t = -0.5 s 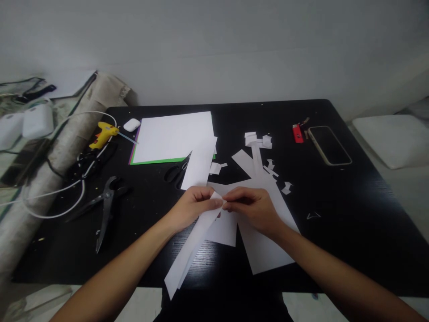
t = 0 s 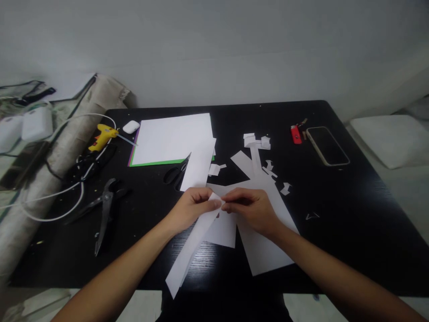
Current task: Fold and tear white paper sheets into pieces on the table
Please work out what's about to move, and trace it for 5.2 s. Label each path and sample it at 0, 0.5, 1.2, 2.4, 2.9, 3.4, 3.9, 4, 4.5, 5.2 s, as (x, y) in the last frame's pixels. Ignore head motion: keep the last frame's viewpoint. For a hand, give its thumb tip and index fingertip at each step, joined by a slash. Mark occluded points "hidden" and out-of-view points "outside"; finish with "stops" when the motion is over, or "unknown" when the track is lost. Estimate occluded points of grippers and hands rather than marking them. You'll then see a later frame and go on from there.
folded white paper strip: (192, 244) (193, 244) (195, 244) (196, 245) (209, 213) (209, 213) (208, 218) (208, 220) (206, 223) (214, 206)
left hand: (222, 202)/(220, 208) (222, 202)/(220, 209) (219, 191)/(214, 211) (224, 202)/(217, 215) (221, 200)/(218, 214) (220, 198)/(220, 208) (220, 203)/(216, 211) (220, 204)/(217, 213) (221, 206)/(219, 214) (210, 211)/(205, 216)
right hand: (221, 208)/(223, 200) (221, 208)/(223, 200) (223, 203)/(228, 211) (222, 200)/(229, 210) (233, 181)/(236, 192) (224, 196)/(226, 195) (222, 199)/(225, 200) (221, 200)/(225, 202) (219, 203)/(224, 205) (229, 201)/(230, 196)

